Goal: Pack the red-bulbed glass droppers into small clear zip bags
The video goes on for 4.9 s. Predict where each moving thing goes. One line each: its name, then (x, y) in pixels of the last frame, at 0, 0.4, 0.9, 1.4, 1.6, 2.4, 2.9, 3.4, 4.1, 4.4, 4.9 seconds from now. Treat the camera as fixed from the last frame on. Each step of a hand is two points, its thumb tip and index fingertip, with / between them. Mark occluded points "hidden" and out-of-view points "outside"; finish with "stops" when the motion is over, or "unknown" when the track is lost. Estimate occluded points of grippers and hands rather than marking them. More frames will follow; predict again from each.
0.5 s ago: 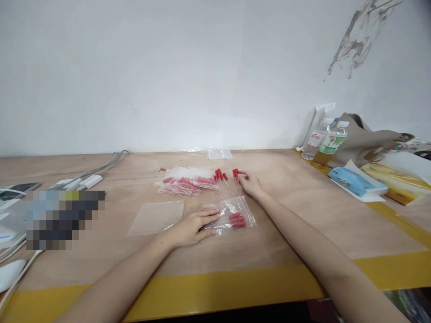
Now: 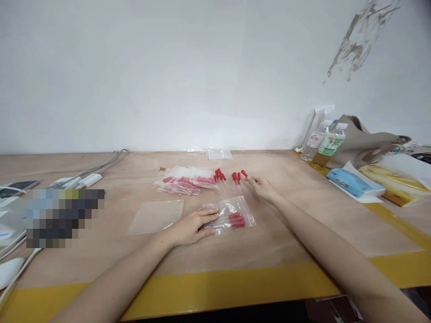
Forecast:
clear zip bag: (228, 215) (229, 215) (229, 216) (227, 214) (227, 214) (228, 214) (227, 215) (226, 215) (227, 215) (226, 216) (242, 198)
red-bulbed glass dropper: (249, 180) (263, 190) (246, 198) (232, 211) hidden hidden hidden hidden hidden hidden hidden
red-bulbed glass dropper: hidden hidden hidden hidden hidden (237, 182) (256, 191) (248, 196) (231, 208) hidden hidden
left hand: (215, 232)/(222, 215) (215, 233)/(223, 215) (215, 232)/(222, 211) (216, 231)/(223, 208) (215, 231)/(223, 209) (215, 232)/(223, 216) (214, 232)/(223, 215) (214, 231)/(221, 208) (215, 231)/(223, 208) (215, 231)/(222, 208) (199, 220)/(190, 198)
right hand: (247, 178)/(244, 182) (261, 187)/(260, 184) (250, 194)/(252, 190) (240, 210)/(240, 207) (242, 209)/(242, 207) (232, 178)/(235, 176) (255, 187)/(263, 180) (252, 190)/(261, 187) (240, 205)/(238, 205) (235, 206)/(234, 207) (250, 189)/(248, 182)

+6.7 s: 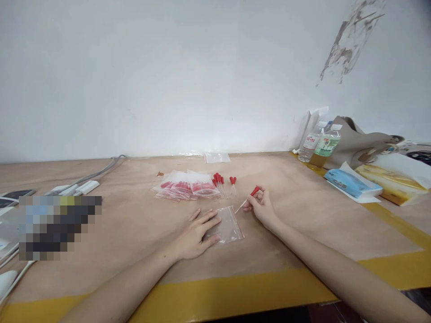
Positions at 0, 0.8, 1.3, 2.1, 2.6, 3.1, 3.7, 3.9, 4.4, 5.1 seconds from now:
clear zip bag: (217, 226) (216, 222) (220, 224) (227, 225) stops
red-bulbed glass dropper: (247, 199) (234, 216) (234, 216) (225, 227) stops
bunch of red-bulbed droppers: (219, 184) (219, 184) (219, 184) (220, 183) (228, 182) (231, 184) stops
red-bulbed glass dropper: hidden hidden hidden hidden hidden (250, 187) (257, 193) (255, 200) (237, 213) (227, 224)
right hand: (248, 196)/(256, 188) (242, 216)/(243, 212) (240, 217)/(243, 213) (219, 195)/(222, 182) (224, 185)/(224, 185) (244, 184)/(248, 181) (257, 181)/(261, 183) (257, 189)/(262, 188) (245, 211)/(247, 210) (248, 193)/(248, 191)

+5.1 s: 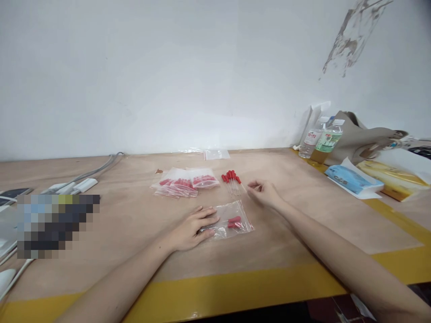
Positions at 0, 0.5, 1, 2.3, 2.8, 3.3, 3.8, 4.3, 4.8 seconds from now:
red-bulbed glass dropper: hidden hidden (259, 190) (236, 210) (224, 216) (224, 216) (224, 216) hidden hidden
red-bulbed glass dropper: hidden hidden hidden (268, 194) (266, 193) (262, 195) (255, 199) (238, 213) (229, 214)
right hand: (247, 189)/(248, 187) (238, 186)/(242, 182) (258, 184)/(260, 185) (244, 210)/(242, 205) (265, 193)/(265, 189) (272, 193)/(272, 191) (265, 198)/(264, 195) (246, 215)/(244, 211) (239, 211)/(236, 211)

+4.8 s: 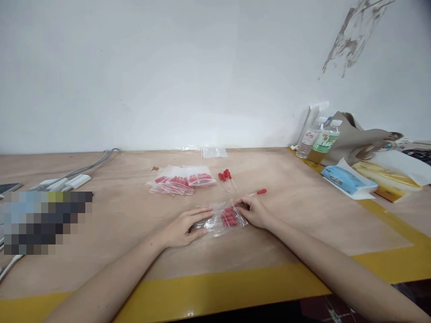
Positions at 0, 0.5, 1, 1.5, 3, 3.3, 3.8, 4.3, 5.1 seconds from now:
red-bulbed glass dropper: (255, 193) (255, 193) (252, 193) (252, 211) (243, 200) (238, 203) (230, 210) (223, 211) hidden
right hand: (234, 210)/(232, 210) (235, 208)/(236, 209) (258, 194)/(259, 195) (261, 209)/(258, 209) (248, 200)/(247, 202) (245, 203)/(242, 202) (238, 207)/(240, 201) (234, 208)/(237, 202) (235, 204)/(239, 198)

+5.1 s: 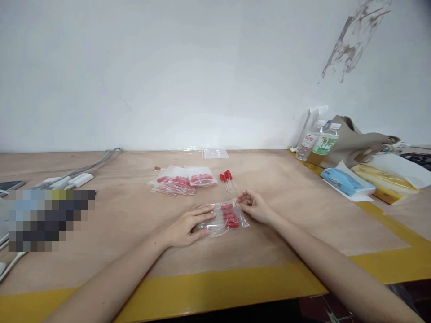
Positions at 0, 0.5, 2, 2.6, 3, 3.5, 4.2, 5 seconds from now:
clear zip bag: (222, 218) (221, 218) (221, 220) (220, 219) (221, 220) (221, 219) (236, 191) (244, 183)
left hand: (209, 231)/(219, 214) (209, 231)/(218, 214) (211, 236)/(225, 223) (211, 236)/(224, 223) (211, 236)/(224, 222) (211, 237)/(224, 222) (186, 197)/(186, 179) (158, 168)/(155, 167)
right hand: (236, 204)/(240, 198) (236, 221)/(238, 214) (237, 221)/(234, 210) (234, 211)/(235, 211) (234, 219)/(233, 218) (235, 202)/(238, 208) (251, 182)/(248, 183) (250, 184)/(257, 183)

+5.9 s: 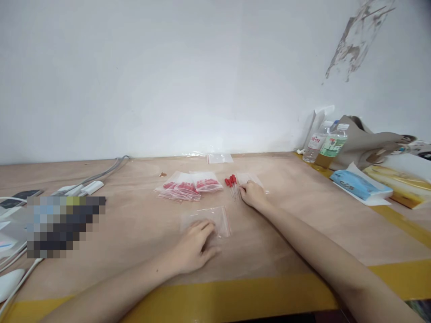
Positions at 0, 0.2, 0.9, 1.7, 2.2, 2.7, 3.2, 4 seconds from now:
clear zip bag: (205, 223) (212, 225) (218, 224) hidden hidden (227, 226) (226, 225) (229, 223)
red-bulbed glass dropper: hidden (239, 188) (245, 185) (251, 204) (240, 221) (238, 221) (231, 233) (231, 233)
left hand: (219, 246)/(218, 235) (217, 259)/(227, 232) (226, 260)/(234, 233) unknown
right hand: (242, 187)/(242, 191) (237, 183)/(239, 185) (242, 186)/(248, 171) (248, 200)/(257, 192) (252, 219)/(255, 212) (249, 220)/(252, 215) (246, 222)/(250, 232) (243, 192)/(243, 192)

